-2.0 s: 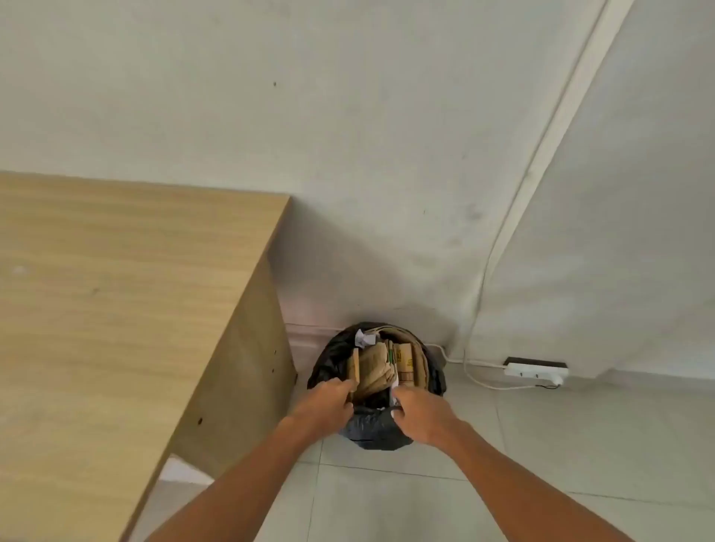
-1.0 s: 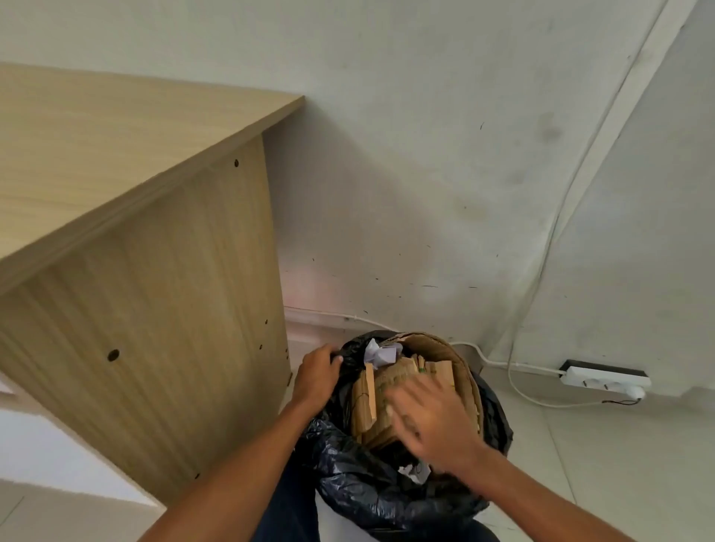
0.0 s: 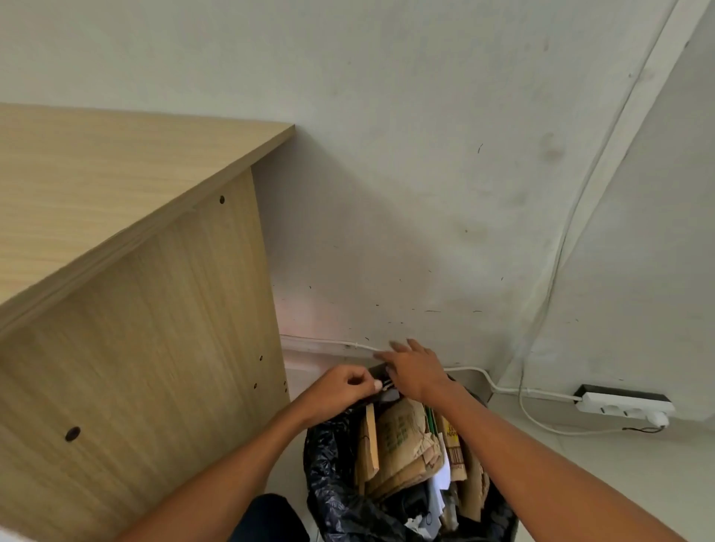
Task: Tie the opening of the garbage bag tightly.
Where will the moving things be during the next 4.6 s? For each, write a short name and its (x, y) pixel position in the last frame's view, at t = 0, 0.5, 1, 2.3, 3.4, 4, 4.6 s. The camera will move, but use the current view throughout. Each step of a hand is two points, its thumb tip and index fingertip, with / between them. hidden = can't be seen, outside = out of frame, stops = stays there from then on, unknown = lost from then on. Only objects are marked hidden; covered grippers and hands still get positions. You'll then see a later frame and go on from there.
black garbage bag with red drawstring: (408, 458) (410, 450) (410, 451) (430, 494) (424, 420) (420, 422) (433, 430)
left hand: (381, 381)/(374, 398) (353, 368)/(354, 376) (388, 355)/(388, 363) (359, 374)/(366, 377) (351, 313)/(357, 307) (336, 310)/(343, 300) (476, 417)/(461, 339)
right hand: (389, 365)/(377, 348) (396, 371)/(393, 354) (399, 357)/(394, 348) (366, 442)/(389, 328) (399, 479)/(402, 471) (384, 481)/(396, 462) (436, 357)/(443, 364)

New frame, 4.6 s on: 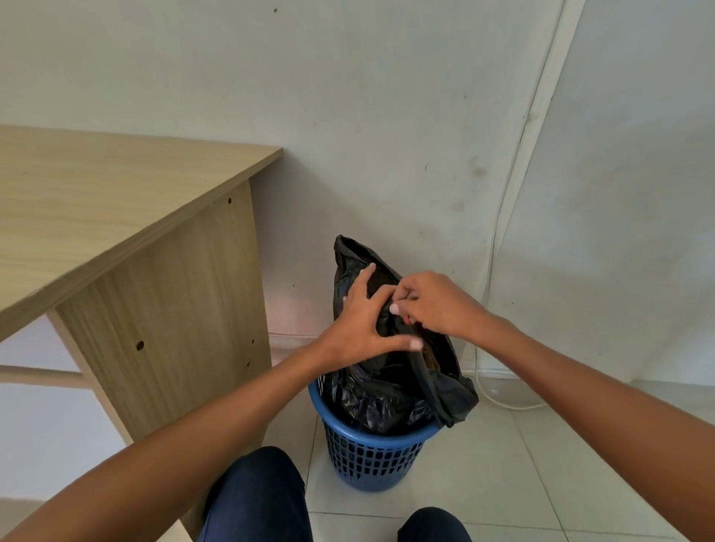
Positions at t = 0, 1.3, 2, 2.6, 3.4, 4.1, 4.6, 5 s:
black garbage bag with red drawstring: (391, 358) (383, 351) (383, 354) (382, 345) (395, 328) (391, 333) (384, 338) (396, 343)
left hand: (419, 342)/(410, 295) (352, 260)/(356, 282) (389, 295)/(385, 307) (370, 280)/(371, 300) (388, 234)/(387, 217) (398, 198)/(416, 224) (397, 158)/(406, 194) (426, 87)/(425, 136)
right hand: (392, 306)/(397, 311) (414, 333)/(405, 321) (407, 306)/(387, 313) (403, 273)/(401, 274) (432, 65)/(432, 47) (432, 168)/(425, 153) (399, 209)/(391, 224) (420, 187)/(402, 196)

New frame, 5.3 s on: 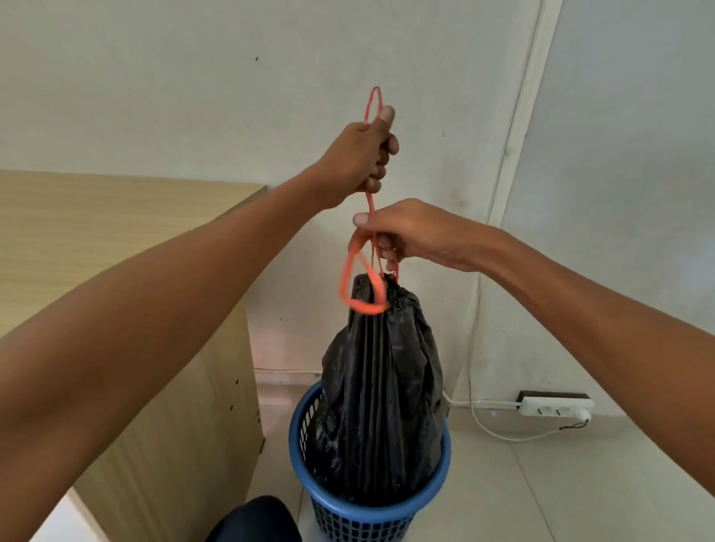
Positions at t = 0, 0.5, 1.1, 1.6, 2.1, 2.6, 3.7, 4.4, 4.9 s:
left hand: (390, 106)/(389, 150) (366, 172)/(395, 259) (375, 236)/(378, 245) (304, 245)/(310, 238) (370, 289)/(361, 292) (374, 238)/(373, 260) (406, 202)/(392, 223) (392, 259)/(405, 260) (411, 262)/(417, 268)
right hand: (359, 226)/(352, 254) (375, 222)/(380, 242) (388, 245)/(382, 243) (443, 254)/(438, 272) (476, 248)/(467, 246) (406, 281)/(410, 285) (400, 241)/(401, 237) (415, 238)/(409, 240) (421, 255)/(419, 258)

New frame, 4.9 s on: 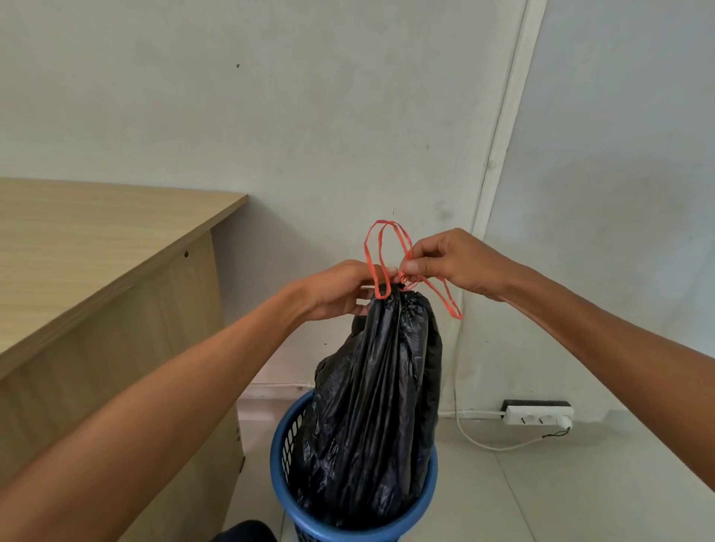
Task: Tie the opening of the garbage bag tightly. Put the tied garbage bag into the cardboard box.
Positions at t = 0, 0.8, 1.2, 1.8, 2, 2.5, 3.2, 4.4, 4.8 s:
black garbage bag with red drawstring: (369, 411) (371, 411) (371, 411) (363, 404) (368, 406) (356, 403) (364, 437) (358, 455) (353, 471)
left hand: (396, 275)/(403, 282) (397, 274)/(400, 284) (397, 270)/(393, 289) (356, 267)/(359, 282) (364, 254)/(371, 273) (372, 278)/(363, 289) (377, 376)/(369, 370) (355, 408)/(347, 405) (356, 415)/(348, 418)
right hand: (406, 268)/(404, 271) (406, 282)/(399, 274) (405, 274)/(404, 278) (408, 298)/(414, 292) (427, 275)/(433, 275) (372, 343)/(434, 315) (373, 334)/(370, 339) (379, 383)/(401, 366) (339, 445)/(360, 387)

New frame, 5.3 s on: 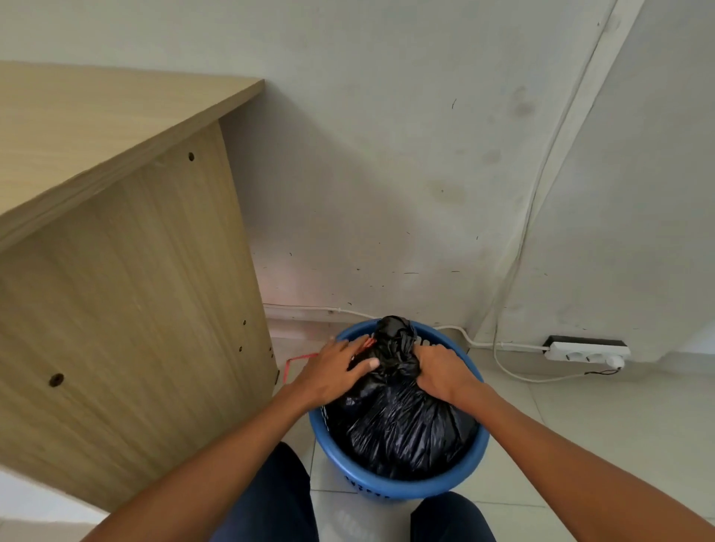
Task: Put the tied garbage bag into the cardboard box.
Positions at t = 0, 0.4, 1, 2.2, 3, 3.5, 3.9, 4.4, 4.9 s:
black garbage bag with red drawstring: (397, 408) (410, 410) (415, 382) (419, 366) (396, 384) (400, 393) (400, 394) (403, 396) (412, 386)
blue plastic waste basket: (397, 436) (410, 442) (410, 418) (410, 405) (397, 416) stops
left hand: (377, 361)/(369, 336) (355, 365)/(345, 335) (355, 368)/(346, 343) (381, 418)/(350, 370) (353, 364)/(363, 349) (367, 352)/(375, 345) (361, 360)/(380, 349) (371, 361)/(381, 362) (388, 320)/(389, 298)
right hand: (416, 367)/(416, 361) (435, 366)/(430, 359) (446, 330)/(442, 325) (473, 306)/(467, 307) (389, 346)/(405, 318) (413, 427)/(393, 339) (401, 399)/(404, 358) (409, 387)/(415, 364) (413, 357)/(405, 332)

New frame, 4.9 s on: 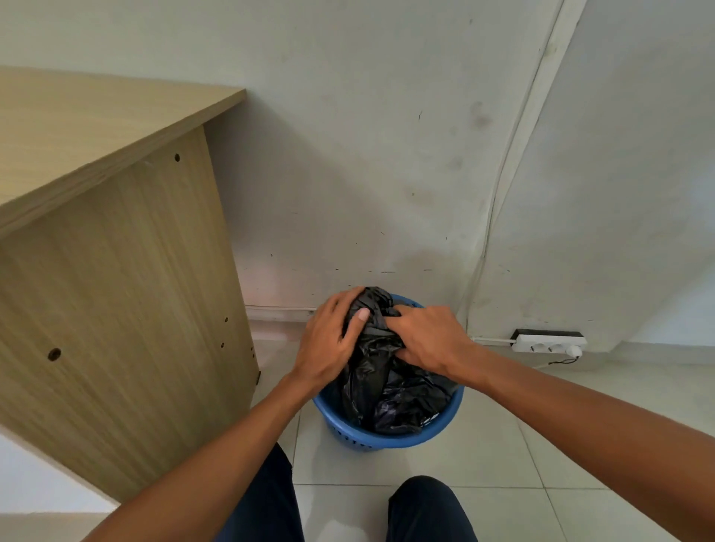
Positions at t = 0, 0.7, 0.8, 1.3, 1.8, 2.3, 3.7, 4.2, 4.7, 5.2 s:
black garbage bag with red drawstring: (385, 369) (373, 345) (375, 337) (419, 197) hidden hidden hidden hidden hidden outside
left hand: (362, 307)/(364, 289) (364, 324)/(361, 274) (364, 325)/(359, 278) (390, 207)/(381, 165) unknown
right hand: (386, 343)/(379, 320) (383, 321)/(377, 294) (384, 317)/(377, 290) (482, 222)/(436, 156) unknown

